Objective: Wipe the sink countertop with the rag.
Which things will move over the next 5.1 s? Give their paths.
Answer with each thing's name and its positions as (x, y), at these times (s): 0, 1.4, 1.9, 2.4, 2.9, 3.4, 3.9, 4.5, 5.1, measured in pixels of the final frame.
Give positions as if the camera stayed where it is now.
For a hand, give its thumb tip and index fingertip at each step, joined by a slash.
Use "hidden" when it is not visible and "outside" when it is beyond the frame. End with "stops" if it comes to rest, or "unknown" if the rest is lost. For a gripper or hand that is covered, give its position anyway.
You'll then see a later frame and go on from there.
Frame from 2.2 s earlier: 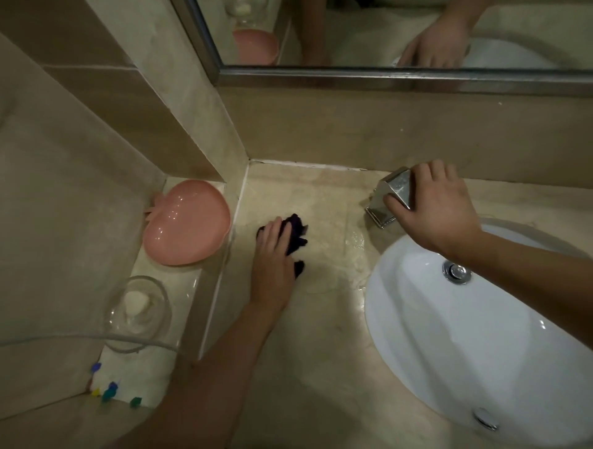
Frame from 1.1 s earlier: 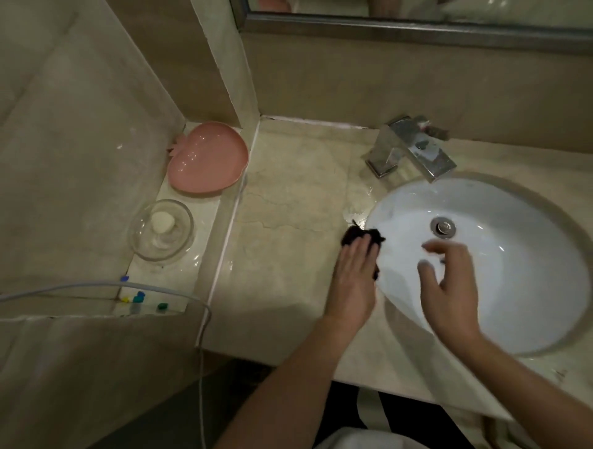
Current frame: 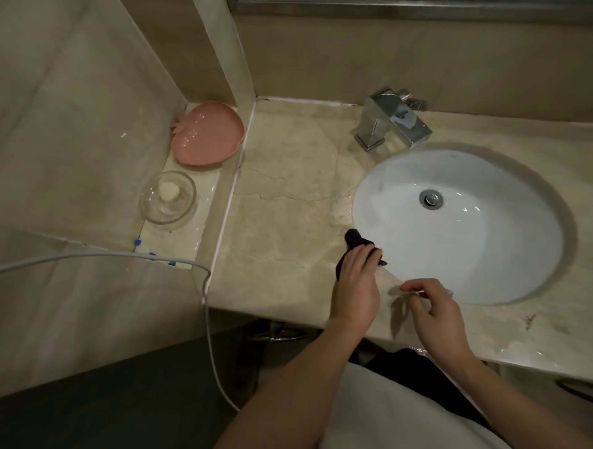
dark navy rag: (356, 250) (541, 315) outside outside (562, 267) outside (560, 292) (530, 260) (539, 307)
left hand: (364, 274)/(373, 248) (543, 280)/(545, 281) (574, 304)/(583, 289) (507, 314)/(522, 303) (510, 316)/(515, 300) (502, 312)/(504, 299) (455, 304)/(469, 291) (428, 307)/(445, 295) (464, 303)/(473, 287)
right hand: (411, 295)/(401, 289) (544, 331)/(543, 270) outside/(583, 292) outside (567, 267)/(563, 257) outside (559, 303)/(565, 277) (535, 269)/(538, 248) (526, 305)/(546, 296)

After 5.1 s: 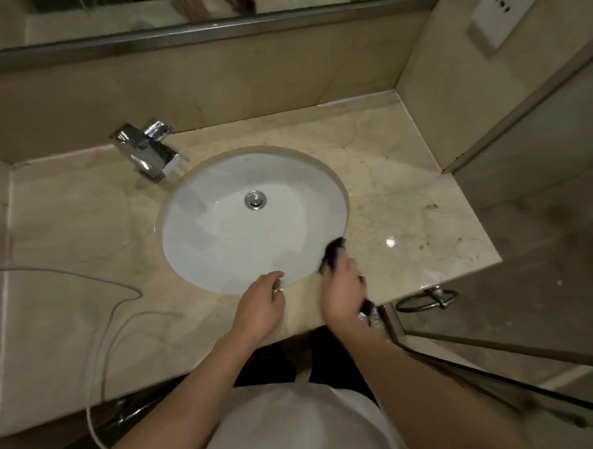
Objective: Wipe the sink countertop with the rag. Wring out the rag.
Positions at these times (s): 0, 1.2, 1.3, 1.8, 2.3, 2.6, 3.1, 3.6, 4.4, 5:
dark navy rag: (336, 263) (380, 146) (390, 118) (334, 142) (296, 142) (358, 128) (223, 156) (182, 163) (229, 228) (189, 243)
left hand: (274, 290)/(282, 271) (331, 195)/(341, 192) (335, 197)/(344, 194) (328, 193)/(338, 192) (327, 193)/(337, 191) (291, 200)/(290, 191) (239, 203)/(233, 192) (219, 230)/(212, 221) (196, 203)/(211, 205) (165, 201)/(215, 209)
right hand: (326, 266)/(339, 251) (377, 129)/(377, 121) (390, 117)/(391, 107) (337, 143)/(331, 130) (301, 147)/(291, 136) (354, 113)/(358, 103) (229, 155)/(215, 144) (192, 170)/(177, 161) (232, 239)/(220, 212) (189, 234)/(155, 209)

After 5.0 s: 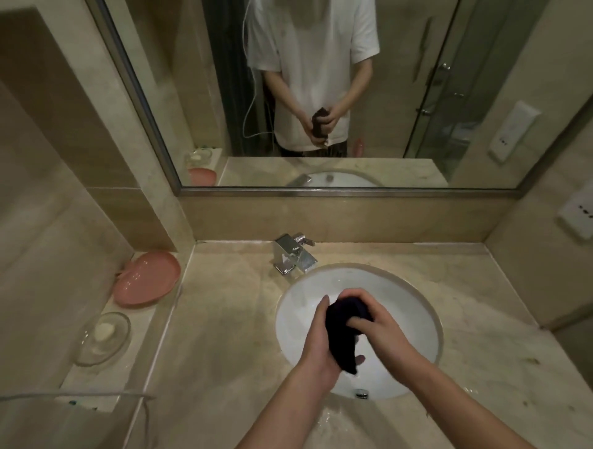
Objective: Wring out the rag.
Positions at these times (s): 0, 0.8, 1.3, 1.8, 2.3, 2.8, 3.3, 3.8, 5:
dark navy rag: (344, 331) (376, 329) (388, 309) (385, 308) (374, 304) (371, 300) (384, 289) (398, 307) hidden
left hand: (331, 297)/(359, 311) (358, 297)/(365, 321) (375, 278)/(384, 298) (367, 271)/(395, 303) (366, 266)/(371, 282) (346, 271)/(358, 292) (355, 260)/(368, 281) (397, 280)/(401, 290) (383, 257)/(384, 280)
right hand: (349, 325)/(336, 302) (393, 285)/(378, 295) (400, 272)/(400, 314) (380, 300)/(388, 300) (381, 337)/(376, 291) (386, 278)/(381, 296) (387, 268)/(383, 272) (403, 311)/(396, 307) (385, 286)/(381, 295)

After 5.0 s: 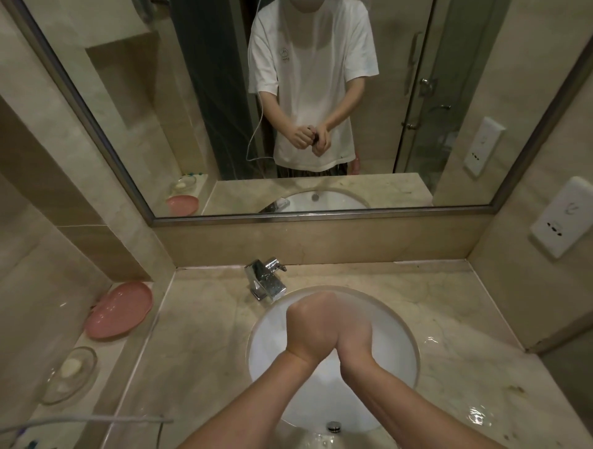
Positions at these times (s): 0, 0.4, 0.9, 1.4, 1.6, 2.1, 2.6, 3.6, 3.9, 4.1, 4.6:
dark navy rag: hidden (332, 321) (338, 320) (333, 319) (333, 328) (332, 318) (287, 356) (190, 392) (189, 406) (185, 409) (215, 376)
left hand: (327, 289)/(326, 314) (334, 293)/(324, 312) (338, 294)/(343, 303) (315, 283)/(319, 315) (320, 287)/(318, 318) (321, 281)/(314, 308) (273, 339)/(271, 336) (172, 366)/(165, 345) (181, 357)/(182, 343) (185, 342)/(180, 345) (182, 358)/(184, 364)
right hand: (339, 316)/(332, 327) (337, 289)/(335, 296) (334, 295)/(340, 300) (340, 302)/(339, 320) (340, 316)/(338, 331) (341, 301)/(338, 318) (296, 349)/(301, 335) (177, 390)/(194, 376) (198, 393)/(207, 389) (190, 387)/(185, 360) (219, 335)/(214, 347)

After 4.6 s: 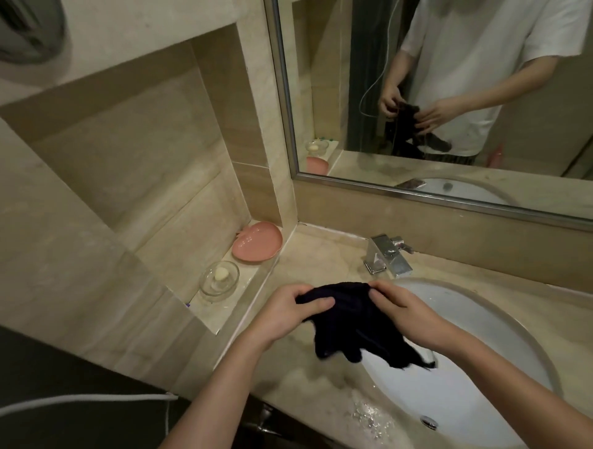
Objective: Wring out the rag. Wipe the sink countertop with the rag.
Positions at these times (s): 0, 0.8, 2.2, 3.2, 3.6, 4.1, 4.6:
dark navy rag: (357, 324) (306, 331) (314, 264) (324, 252) (332, 274) (349, 286) (353, 299)
left hand: (332, 298)/(329, 303) (284, 300)/(277, 284) (305, 256)/(305, 242) (321, 241)/(316, 229) (330, 267)/(324, 253) (353, 278)/(353, 263) (357, 294)/(351, 277)
right hand: (366, 290)/(358, 299) (344, 311)/(349, 294) (317, 253)/(325, 241) (330, 243)/(336, 233) (341, 266)/(348, 253) (365, 284)/(381, 276) (367, 290)/(380, 280)

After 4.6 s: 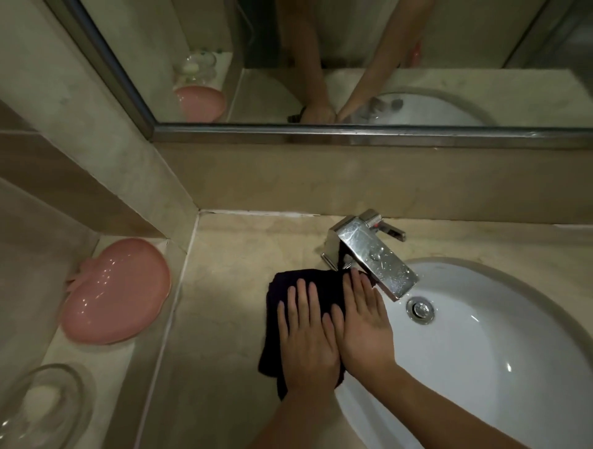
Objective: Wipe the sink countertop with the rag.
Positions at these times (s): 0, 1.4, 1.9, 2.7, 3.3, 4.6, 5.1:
dark navy rag: (320, 326) (232, 371) (220, 360) outside outside outside outside
left hand: (325, 317)/(307, 288) (209, 367)/(195, 334) (206, 379)/(192, 344) outside/(179, 425) outside/(287, 420) outside outside
right hand: (339, 307)/(352, 280) (231, 365)/(240, 323) (221, 355)/(230, 307) outside/(221, 393) outside/(314, 424) outside outside

